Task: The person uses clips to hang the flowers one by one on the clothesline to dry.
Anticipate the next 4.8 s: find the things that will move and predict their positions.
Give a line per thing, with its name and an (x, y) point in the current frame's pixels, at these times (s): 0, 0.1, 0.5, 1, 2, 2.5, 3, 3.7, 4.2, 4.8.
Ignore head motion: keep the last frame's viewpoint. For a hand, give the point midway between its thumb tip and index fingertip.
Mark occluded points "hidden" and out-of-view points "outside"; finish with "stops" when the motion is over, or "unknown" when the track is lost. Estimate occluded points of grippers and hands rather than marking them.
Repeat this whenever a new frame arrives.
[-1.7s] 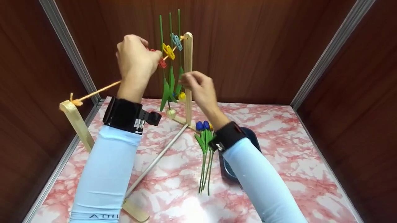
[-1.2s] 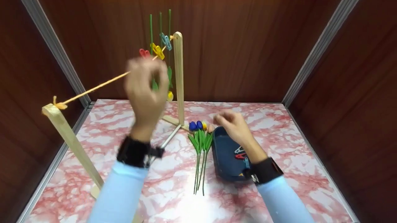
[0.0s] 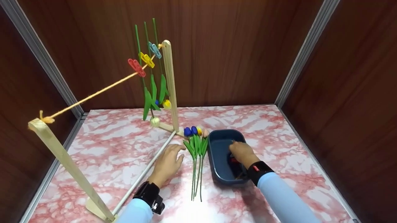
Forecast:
gray clothespin: hidden hidden (233, 142) (215, 136) (200, 135) (194, 131) (193, 129) (191, 132) (184, 134) (183, 137)
left hand: (188, 150) (189, 151) (188, 155) (194, 141) (199, 136) (198, 129) (197, 126) (194, 126) (186, 125) (187, 128)
right hand: (238, 152) (238, 152) (237, 151) (217, 133) (201, 135) (198, 135) (198, 133) (196, 134) (201, 154) (196, 158)

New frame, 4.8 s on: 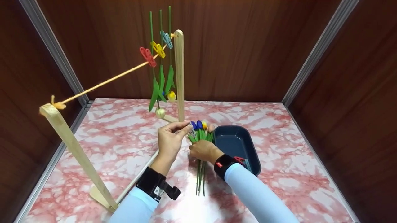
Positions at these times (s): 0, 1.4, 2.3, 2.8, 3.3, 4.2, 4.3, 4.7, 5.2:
gray clothespin: (192, 131) (160, 72) (139, 55) (136, 53) (140, 63) (141, 68) (141, 68) (142, 70) (144, 72)
blue tulip: (198, 154) (197, 99) (143, 79) stops
left hand: (194, 122) (163, 63) (138, 37) (135, 38) (138, 50) (138, 58) (137, 57) (138, 60) (139, 56)
right hand: (200, 152) (198, 100) (145, 79) stops

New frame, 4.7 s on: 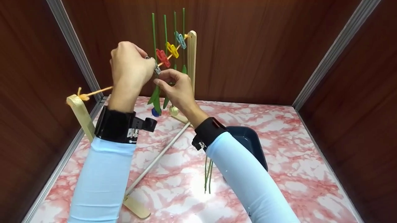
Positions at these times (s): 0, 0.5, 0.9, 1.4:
gray clothespin: (156, 68) (158, 69) (157, 69) (149, 61)
blue tulip: (157, 79) (158, 79) (159, 80) (158, 104)
left hand: (152, 58) (153, 55) (152, 51) (157, 43)
right hand: (159, 78) (160, 78) (163, 78) (210, 83)

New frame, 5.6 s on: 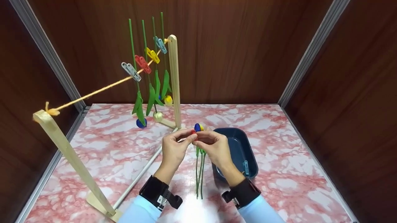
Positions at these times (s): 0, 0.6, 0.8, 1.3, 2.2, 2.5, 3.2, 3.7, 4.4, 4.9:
red clothespin: (194, 133) (193, 135) (191, 137) (185, 131) (182, 130) (178, 122) (124, 62) (114, 64) (120, 76) (122, 81)
blue tulip: (197, 157) (197, 157) (197, 157) (197, 157) (195, 158) (191, 145) (160, 95) (129, 91) stops
left hand: (198, 130) (197, 130) (193, 128) (188, 122) (185, 121) (180, 114) (123, 44) (111, 46) (119, 62) (119, 64)
right hand: (197, 136) (196, 136) (198, 129) (201, 145) (198, 151) (194, 143) (161, 98) (131, 93) stops

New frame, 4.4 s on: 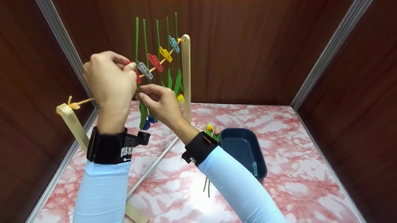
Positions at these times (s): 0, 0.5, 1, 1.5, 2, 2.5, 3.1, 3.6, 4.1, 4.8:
light blue clothespin: (255, 168) (255, 168) (255, 168) (255, 168) (255, 168) (255, 168) (255, 168) hidden hidden (232, 133)
left hand: (134, 59) (134, 62) (131, 65) (133, 67) (131, 55) (168, 83) (199, 133) (196, 146) (196, 148) (205, 130)
right hand: (141, 91) (144, 90) (142, 90) (144, 91) (175, 98) (229, 130) (244, 140) (254, 157) (253, 154) (232, 131)

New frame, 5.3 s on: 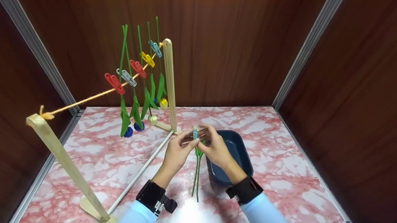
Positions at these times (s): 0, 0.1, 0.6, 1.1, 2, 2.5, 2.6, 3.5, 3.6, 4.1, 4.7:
light blue clothespin: (195, 134) (194, 134) (191, 133) (190, 134) (182, 133) (178, 124) (177, 124) (158, 102) (147, 92) (100, 62) (95, 70)
yellow tulip: (198, 157) (198, 157) (198, 157) (198, 157) (198, 157) (197, 155) (197, 155) (190, 145) (188, 132) (151, 104) (108, 102)
left hand: (199, 132) (199, 132) (195, 131) (194, 131) (185, 125) (180, 115) (180, 115) (162, 93) (149, 81) (99, 44) (91, 52)
right hand: (198, 132) (197, 133) (195, 137) (194, 137) (193, 137) (198, 149) (197, 153) (190, 142) (189, 133) (154, 103) (112, 100)

